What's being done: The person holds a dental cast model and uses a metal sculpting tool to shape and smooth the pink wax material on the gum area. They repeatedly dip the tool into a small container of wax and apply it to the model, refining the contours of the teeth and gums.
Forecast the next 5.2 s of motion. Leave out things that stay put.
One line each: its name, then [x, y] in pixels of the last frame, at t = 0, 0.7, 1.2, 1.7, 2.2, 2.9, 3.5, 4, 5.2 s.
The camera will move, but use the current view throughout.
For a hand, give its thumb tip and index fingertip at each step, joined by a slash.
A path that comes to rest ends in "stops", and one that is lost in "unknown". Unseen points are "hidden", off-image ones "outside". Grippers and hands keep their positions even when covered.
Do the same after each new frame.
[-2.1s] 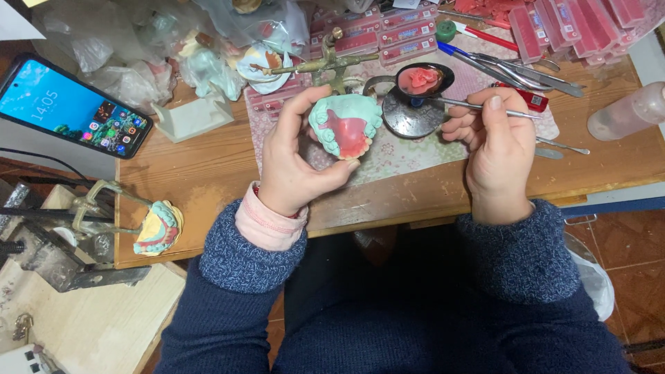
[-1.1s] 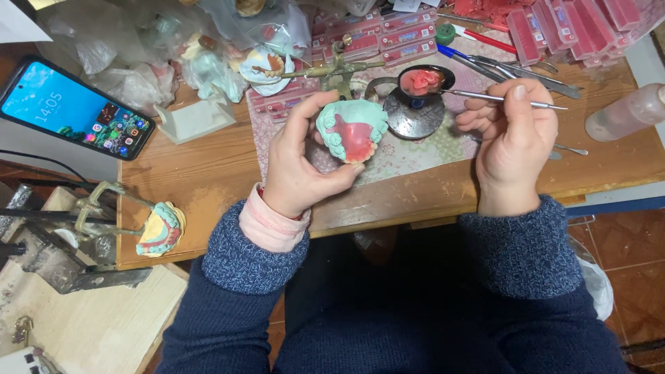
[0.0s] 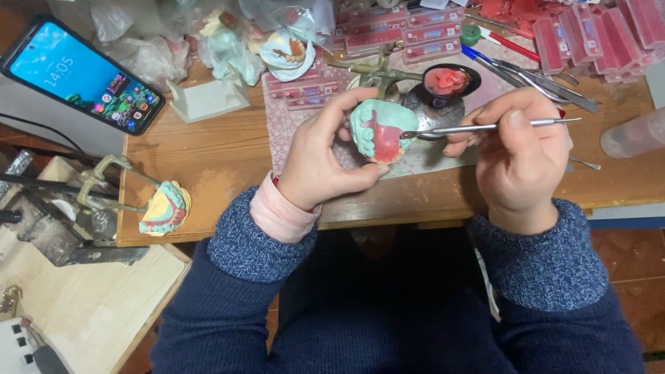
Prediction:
left hand: [386, 168]/[373, 92] [382, 166]/[369, 90] [385, 167]/[372, 91] [385, 168]/[371, 93] [383, 169]/[370, 92] [381, 168]/[367, 92] [383, 166]/[367, 90] [381, 166]/[362, 92] [376, 165]/[354, 89]
right hand: [517, 113]/[488, 125] [589, 75]/[555, 91] [564, 78]/[536, 89] [522, 105]/[491, 125] [506, 142]/[492, 134] [460, 175]/[459, 166] [563, 82]/[531, 94] [551, 113]/[513, 129] [444, 184]/[444, 164]

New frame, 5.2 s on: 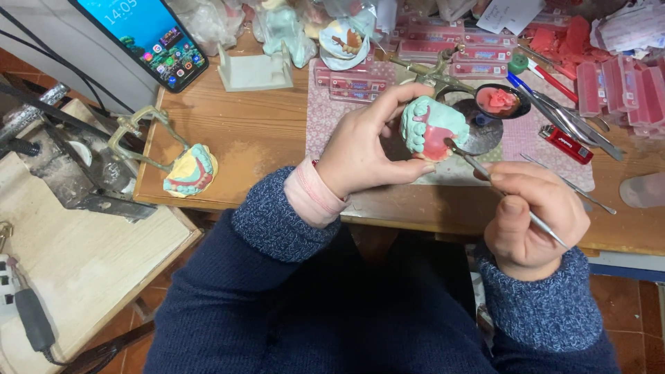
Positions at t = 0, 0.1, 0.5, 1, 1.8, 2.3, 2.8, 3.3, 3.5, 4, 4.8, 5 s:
left hand: [430, 165]/[428, 87] [430, 165]/[429, 87] [429, 167]/[431, 89] [432, 170]/[434, 90] [426, 196]/[402, 123] [424, 191]/[394, 124] [423, 190]/[391, 122] [423, 187]/[390, 119] [423, 188]/[400, 115] [424, 190]/[393, 123] [425, 188]/[406, 115] [426, 189]/[407, 115]
right hand: [509, 194]/[502, 177] [516, 192]/[510, 175] [519, 189]/[508, 175] [545, 192]/[530, 177] [609, 121]/[574, 130] [547, 168]/[513, 179] [504, 197]/[480, 192] [569, 196]/[536, 189] [607, 130]/[578, 139] [608, 124]/[571, 136] [495, 181]/[474, 181] [487, 197]/[469, 193]

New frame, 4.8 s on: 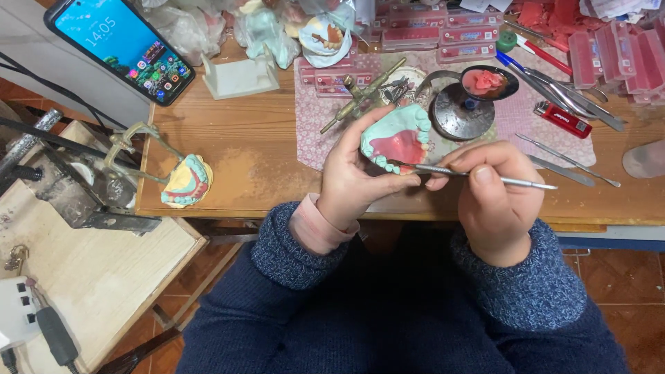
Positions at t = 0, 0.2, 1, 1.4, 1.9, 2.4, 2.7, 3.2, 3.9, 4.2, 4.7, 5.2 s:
right hand: [483, 168]/[463, 170] [475, 185]/[458, 183] [514, 178]/[492, 182] [602, 97]/[565, 107] [539, 147]/[504, 161] [479, 188]/[457, 184] [470, 202]/[453, 192] [461, 202]/[450, 190] [455, 197]/[451, 192] [435, 208]/[438, 202] [561, 152]/[538, 153] [588, 111]/[561, 119]

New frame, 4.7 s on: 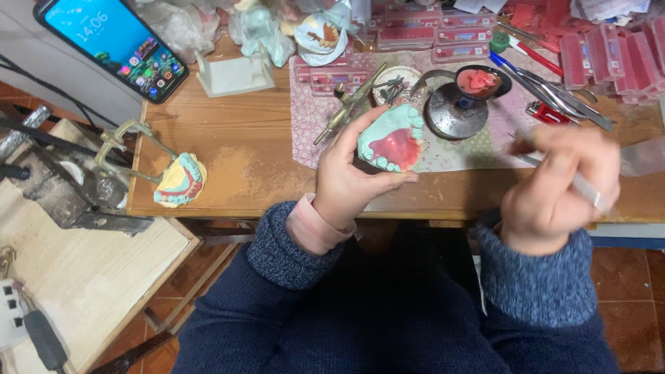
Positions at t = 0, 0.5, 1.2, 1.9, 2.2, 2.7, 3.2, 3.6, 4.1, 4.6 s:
left hand: [415, 178]/[386, 106] [418, 181]/[389, 109] [409, 177]/[388, 108] [421, 183]/[392, 111] [422, 184]/[393, 112] [423, 187]/[395, 112] [426, 193]/[401, 109] [425, 195]/[399, 120] stops
right hand: [559, 152]/[536, 153] [584, 112]/[557, 119] [435, 220]/[436, 208] [515, 190]/[501, 178] [509, 170]/[491, 166] [507, 172]/[489, 166] [597, 113]/[560, 119] [589, 105]/[552, 119] [501, 171]/[471, 174] [488, 186]/[462, 187]

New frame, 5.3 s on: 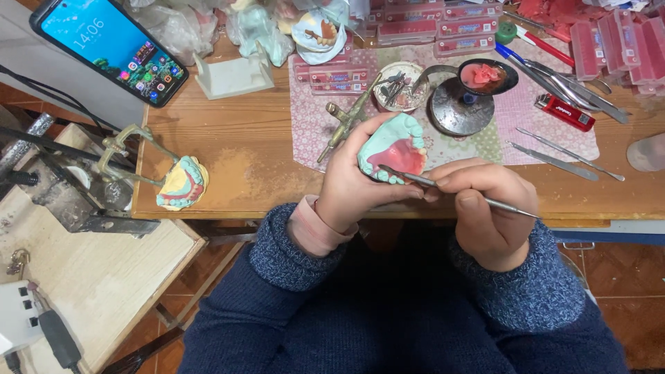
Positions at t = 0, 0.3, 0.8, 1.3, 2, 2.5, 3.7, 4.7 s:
left hand: [419, 191]/[394, 114] [419, 193]/[395, 114] [420, 194]/[396, 113] [420, 192]/[396, 111] [420, 190]/[395, 111] [427, 200]/[407, 119] stops
right hand: [467, 190]/[450, 183] [476, 187]/[455, 183] [489, 191]/[466, 189] [480, 197]/[456, 184] [493, 208]/[472, 198] [609, 126]/[579, 122] [492, 166]/[465, 164] [437, 206]/[434, 196]

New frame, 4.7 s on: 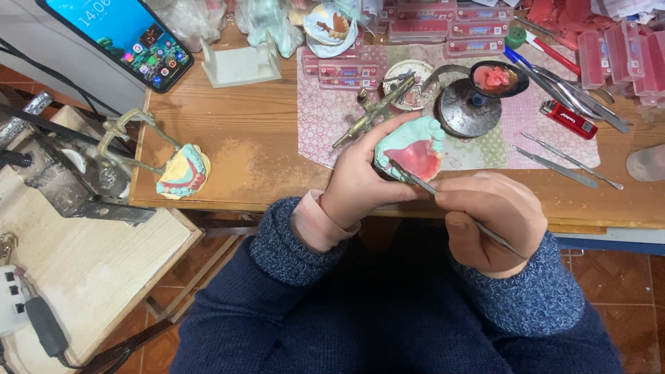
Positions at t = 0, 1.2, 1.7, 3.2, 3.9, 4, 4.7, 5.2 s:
left hand: [427, 193]/[419, 115] [433, 200]/[420, 117] [433, 200]/[421, 116] [435, 193]/[421, 114] [434, 190]/[420, 113] [435, 188]/[416, 112] [440, 198]/[425, 122] [442, 201]/[429, 122]
right hand: [452, 206]/[448, 196] [604, 116]/[574, 121] [607, 92]/[576, 100] [493, 148]/[473, 155] [493, 151]/[475, 159] [518, 146]/[496, 154] [616, 95]/[583, 107] [565, 153]/[532, 158]

